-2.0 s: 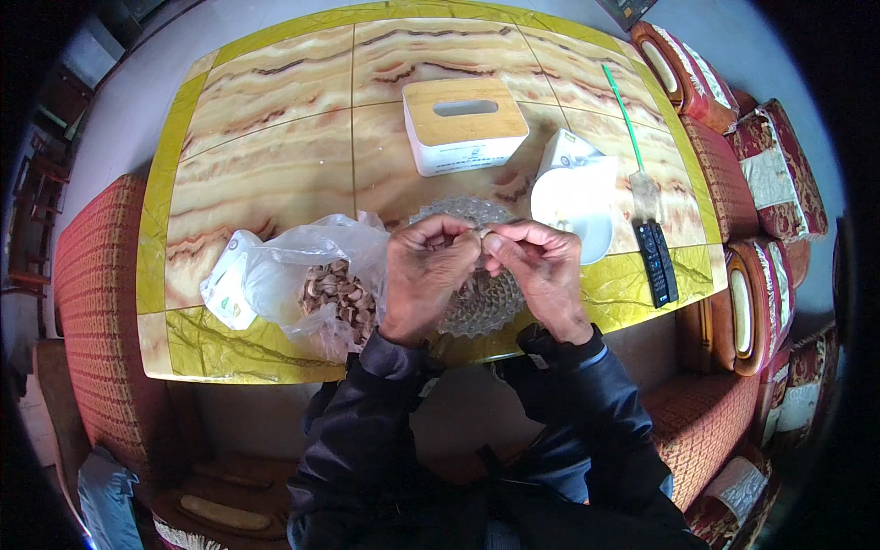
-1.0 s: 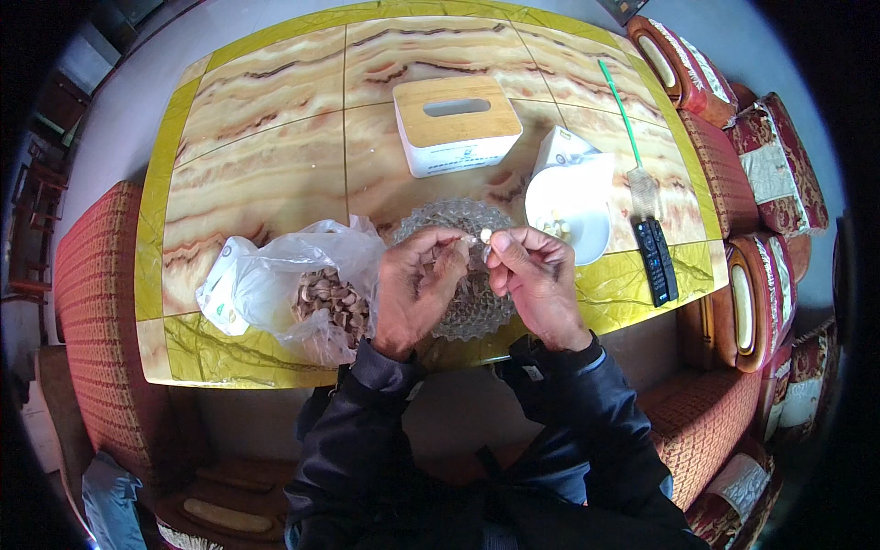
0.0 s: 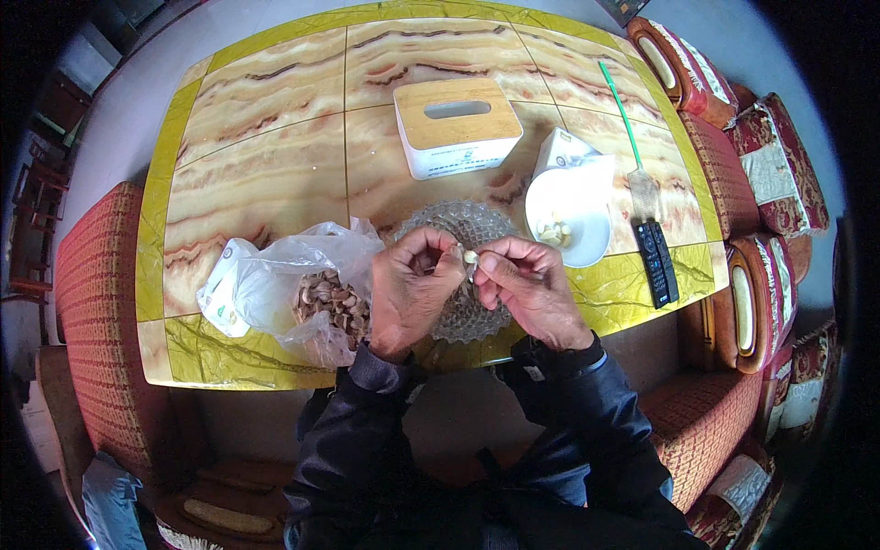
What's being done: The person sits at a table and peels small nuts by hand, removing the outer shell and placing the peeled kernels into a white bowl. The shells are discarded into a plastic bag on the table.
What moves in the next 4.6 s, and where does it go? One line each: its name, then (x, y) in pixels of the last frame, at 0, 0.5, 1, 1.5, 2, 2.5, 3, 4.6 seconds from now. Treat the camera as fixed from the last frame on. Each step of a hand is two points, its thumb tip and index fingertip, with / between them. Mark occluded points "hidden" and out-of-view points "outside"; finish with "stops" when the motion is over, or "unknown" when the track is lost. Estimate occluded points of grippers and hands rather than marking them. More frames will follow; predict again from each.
small garlic clove: (470, 257) (479, 243) (472, 256) (473, 248) (454, 239) (465, 246) (453, 239) (478, 262)
left hand: (456, 256)/(455, 254) (471, 261)/(463, 250) (461, 258)/(471, 248) (467, 263)/(475, 240) (442, 245)/(462, 226) (455, 254)/(468, 234) (438, 239)/(452, 225) (467, 272)/(463, 260)
right hand: (484, 259)/(476, 262) (496, 247)/(491, 257) (485, 262)/(478, 264) (481, 261)/(482, 258) (497, 256)/(496, 250) (481, 264)/(479, 245) stops

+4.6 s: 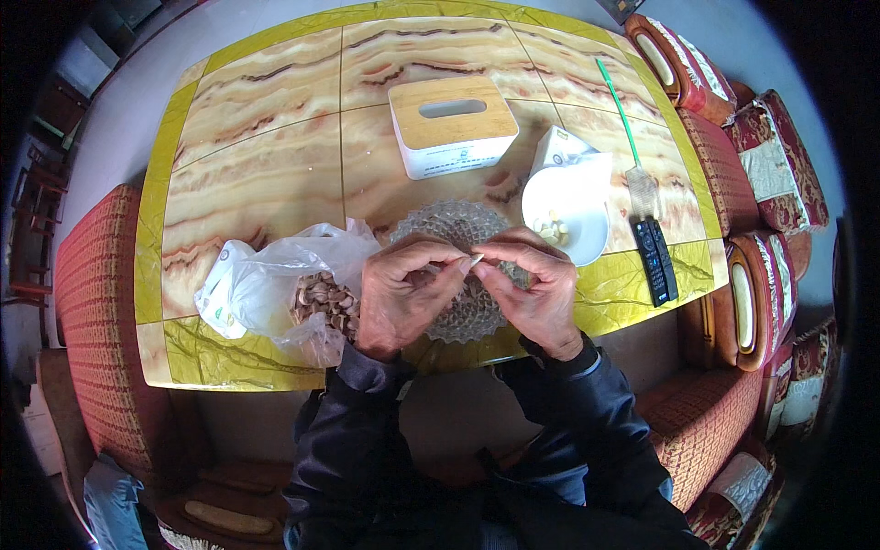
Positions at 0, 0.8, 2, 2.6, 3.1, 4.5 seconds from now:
right hand: (481, 266)/(478, 249) (478, 265)/(478, 241) (473, 274)/(468, 252) (471, 278)/(468, 252) (475, 271)/(470, 240) (466, 271)/(460, 244)

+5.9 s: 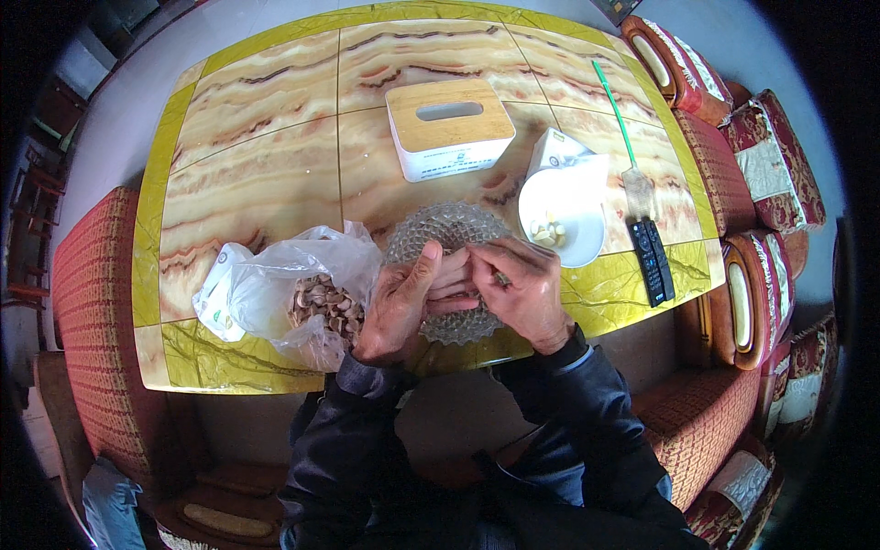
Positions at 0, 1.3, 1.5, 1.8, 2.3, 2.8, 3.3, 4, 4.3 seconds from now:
left hand: (428, 240)/(465, 256) (390, 231)/(441, 239) (385, 228)/(442, 237) (427, 249)/(438, 232) (447, 263)/(441, 253) (438, 255)/(449, 248) (466, 279)/(457, 276) (471, 300)/(480, 274) (465, 301)/(472, 272)
right hand: (484, 261)/(476, 247) (491, 242)/(480, 252) (497, 236)/(474, 242) (478, 255)/(467, 249) (478, 268)/(477, 262) (480, 257)/(469, 246) (483, 260)/(477, 241) (358, 316)/(338, 300) (362, 312)/(344, 299)

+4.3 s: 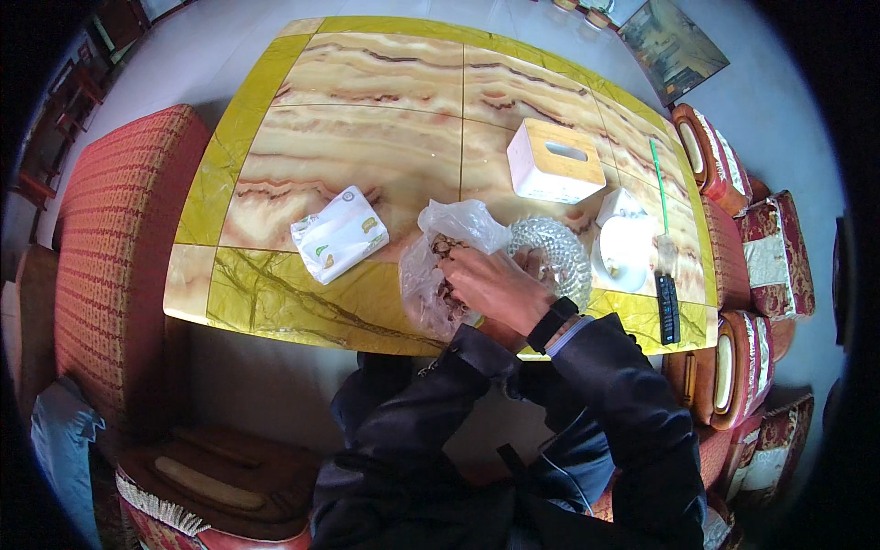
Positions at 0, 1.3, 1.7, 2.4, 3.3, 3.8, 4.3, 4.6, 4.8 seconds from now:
small garlic clove: hidden hidden (579, 255) (563, 258) (564, 256) (561, 258) (556, 264) stops
left hand: (547, 299)/(558, 277) (539, 240)/(553, 237) (556, 252)/(568, 253) (559, 262)/(557, 246) (554, 257)/(554, 251) (555, 254)/(555, 257) (553, 265)/(552, 269) (548, 270)/(548, 270) (548, 272)/(549, 270)
right hand: (459, 289)/(448, 273) (564, 264)/(565, 245) (572, 264)/(575, 229) (566, 266)/(566, 249) (570, 260)/(561, 258) (561, 269)/(565, 252) (562, 276)/(566, 261) stops

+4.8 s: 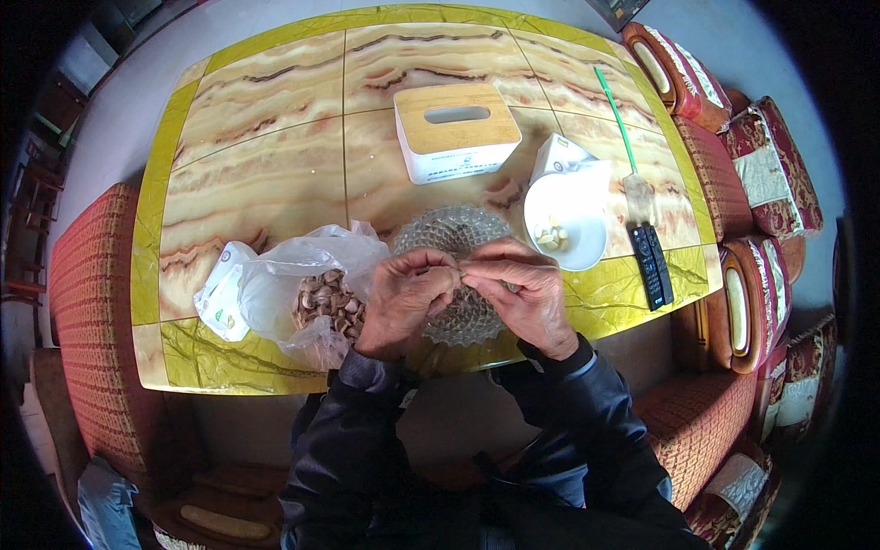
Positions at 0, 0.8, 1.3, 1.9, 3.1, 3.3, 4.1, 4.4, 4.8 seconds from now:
small garlic clove: (459, 269) (473, 253) (483, 247) (464, 261) stops
right hand: (469, 281)/(467, 264) (485, 257)/(471, 245) (486, 256)/(478, 236) (470, 273)/(472, 258) (480, 264)/(470, 257) (480, 266)/(472, 257) (473, 269)/(467, 259) stops

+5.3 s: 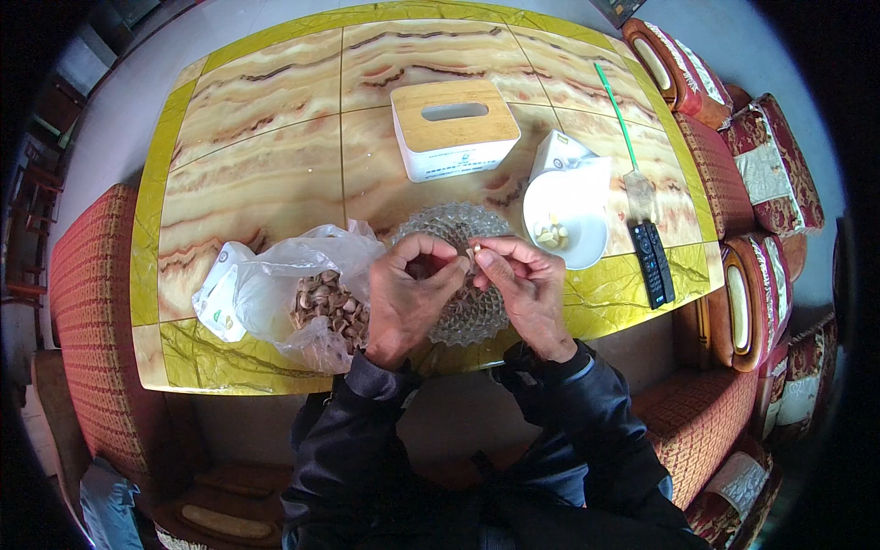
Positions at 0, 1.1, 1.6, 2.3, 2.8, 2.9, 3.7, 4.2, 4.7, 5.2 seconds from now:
small garlic clove: (472, 253) (464, 262) (467, 260) (476, 253) (477, 255) (475, 260) (452, 243) (469, 257) (479, 263) (477, 261)
left hand: (459, 262)/(454, 257) (454, 268)/(453, 268) (458, 263)/(456, 261) (462, 266)/(457, 266) (461, 262)/(465, 244) (463, 266)/(469, 245) (436, 242)/(454, 243) (456, 255)/(469, 260) (467, 266)/(475, 259) (468, 274)/(471, 254)
right hand: (482, 255)/(471, 245) (473, 273)/(468, 258) (479, 269)/(471, 253) (483, 258)/(467, 254) (490, 253)/(478, 264) (485, 258)/(477, 271) (467, 282)/(465, 271) (477, 264)/(481, 248) (485, 269)/(493, 264) (489, 267)/(484, 259)

